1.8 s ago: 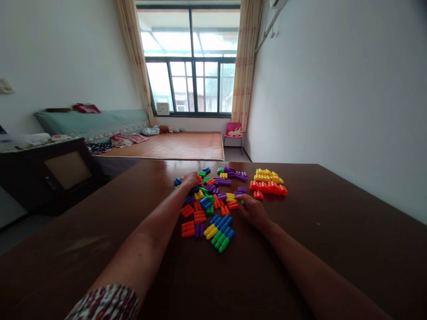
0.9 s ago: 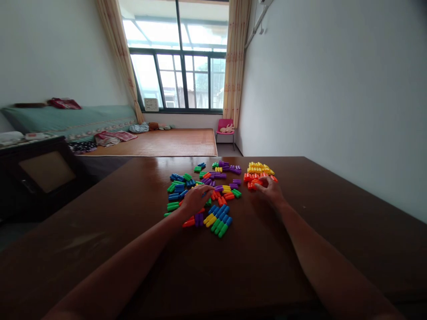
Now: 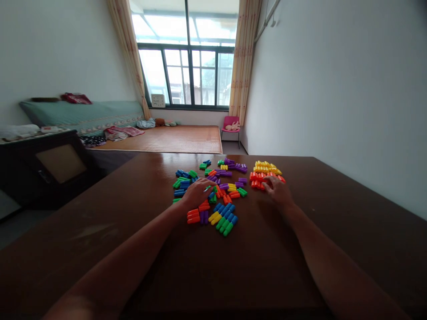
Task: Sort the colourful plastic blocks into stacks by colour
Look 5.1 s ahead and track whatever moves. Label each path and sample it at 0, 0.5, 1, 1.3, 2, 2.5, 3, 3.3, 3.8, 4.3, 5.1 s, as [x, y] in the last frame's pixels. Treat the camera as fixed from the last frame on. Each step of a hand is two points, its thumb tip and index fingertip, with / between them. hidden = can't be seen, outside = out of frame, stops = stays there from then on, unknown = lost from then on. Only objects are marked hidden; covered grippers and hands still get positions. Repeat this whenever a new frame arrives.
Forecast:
orange plastic block: [218, 191] [218, 191] [218, 191] [216, 191] [211, 180] [216, 181] [257, 183] [276, 184] [276, 188] [274, 189] hidden
orange plastic block: [234, 195] [234, 195] [234, 195] [234, 195] [234, 195] [234, 195] [234, 195] [234, 195] [234, 195] [231, 198] [266, 194]
left hand: [214, 189]/[218, 187] [211, 194]/[212, 196] [211, 192]/[215, 192] [215, 197]/[217, 190] [210, 184]/[213, 183] [218, 182]/[218, 184] [225, 196]/[225, 188] [222, 193]/[221, 187] [214, 190]/[218, 187] [221, 202]/[229, 203] [212, 198]/[216, 200]
right hand: [261, 186]/[261, 182] [265, 184]/[262, 181] [238, 189]/[240, 181] [236, 190]/[232, 181] [238, 190]/[234, 183] [234, 193]/[232, 191] [229, 202]/[224, 192] [272, 186]/[274, 183] [275, 189]/[276, 188] [237, 199]/[231, 194] [265, 200]/[267, 195]

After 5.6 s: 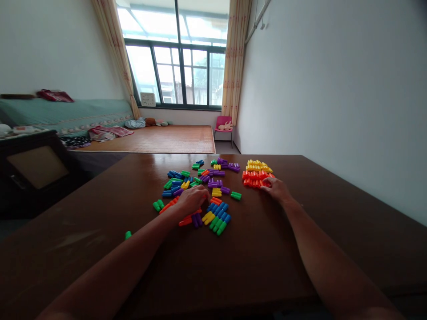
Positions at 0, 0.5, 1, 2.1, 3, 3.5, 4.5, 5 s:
orange plastic block: [205, 174] [205, 174] [205, 174] [205, 174] [206, 173] [203, 180] [221, 194] [273, 187]
left hand: [205, 197]/[209, 201] [202, 197]/[206, 199] [212, 200]/[218, 200] [214, 196]/[220, 192] [205, 176]/[207, 171] [204, 184]/[203, 181] [221, 200]/[218, 193] [205, 186]/[206, 183]
right hand: [262, 187]/[263, 183] [266, 187]/[270, 187] [251, 183]/[251, 183] [269, 183]/[270, 183] [259, 177]/[258, 178] [252, 182]/[251, 182] [228, 196]/[226, 193] [274, 186]/[277, 188]

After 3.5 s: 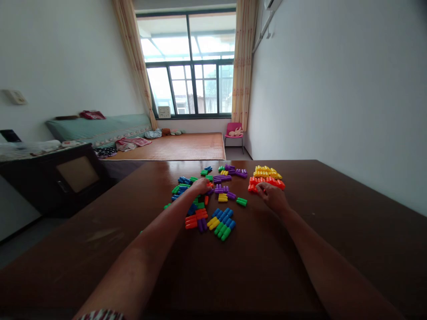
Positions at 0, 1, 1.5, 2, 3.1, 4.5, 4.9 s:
orange plastic block: [210, 185] [225, 199] [282, 193] hidden hidden hidden hidden
orange plastic block: [202, 213] [202, 213] [202, 213] hidden [279, 177] hidden hidden
orange plastic block: hidden hidden hidden hidden hidden [181, 211] [190, 204]
left hand: [212, 189]/[210, 187] [225, 204]/[223, 198] [210, 191]/[212, 187] unknown
right hand: [257, 187]/[257, 188] [232, 201]/[231, 198] [283, 193]/[286, 195] [274, 183]/[275, 184] [274, 179]/[275, 178] unknown

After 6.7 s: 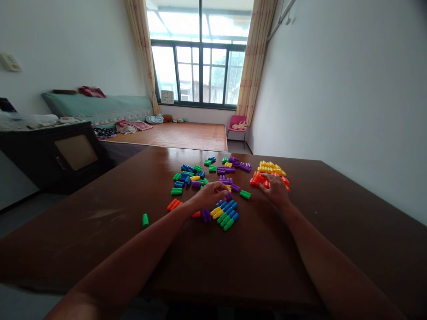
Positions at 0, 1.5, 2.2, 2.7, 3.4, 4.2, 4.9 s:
purple plastic block: hidden [240, 206] [263, 203] [261, 198] stops
left hand: [230, 194]/[228, 194] [215, 224]/[219, 223] [226, 216]/[231, 206] [219, 208]/[229, 210] [215, 204]/[227, 205] [177, 179]/[176, 181] [177, 180]/[181, 179]
right hand: [258, 183]/[259, 175] [244, 209]/[241, 204] [266, 210]/[262, 202] [263, 204]/[258, 196] [262, 191]/[258, 192] [270, 198]/[265, 191] [213, 184]/[216, 181]

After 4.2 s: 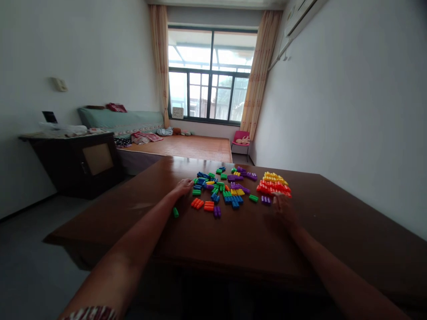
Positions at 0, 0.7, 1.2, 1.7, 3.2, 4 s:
cluster of purple blocks: [247, 174] [247, 174] hidden hidden [235, 198] [235, 198]
right hand: [275, 199]/[270, 194] [226, 187]/[228, 186] unknown

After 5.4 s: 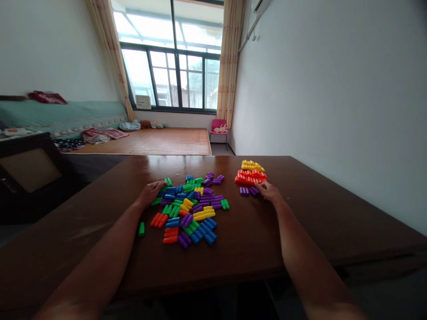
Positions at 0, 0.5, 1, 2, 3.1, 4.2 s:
purple plastic block: hidden hidden hidden [223, 189] [261, 190] [261, 192]
left hand: [165, 183]/[168, 185] [166, 184]/[168, 185] [166, 183]/[169, 185] [166, 183]/[168, 183] [212, 204]/[217, 198] [210, 200]/[213, 192]
right hand: [254, 186]/[257, 189] [248, 192]/[248, 185] [233, 195]/[230, 188] [224, 190]/[222, 189] [259, 185]/[263, 188] [220, 195]/[219, 191]

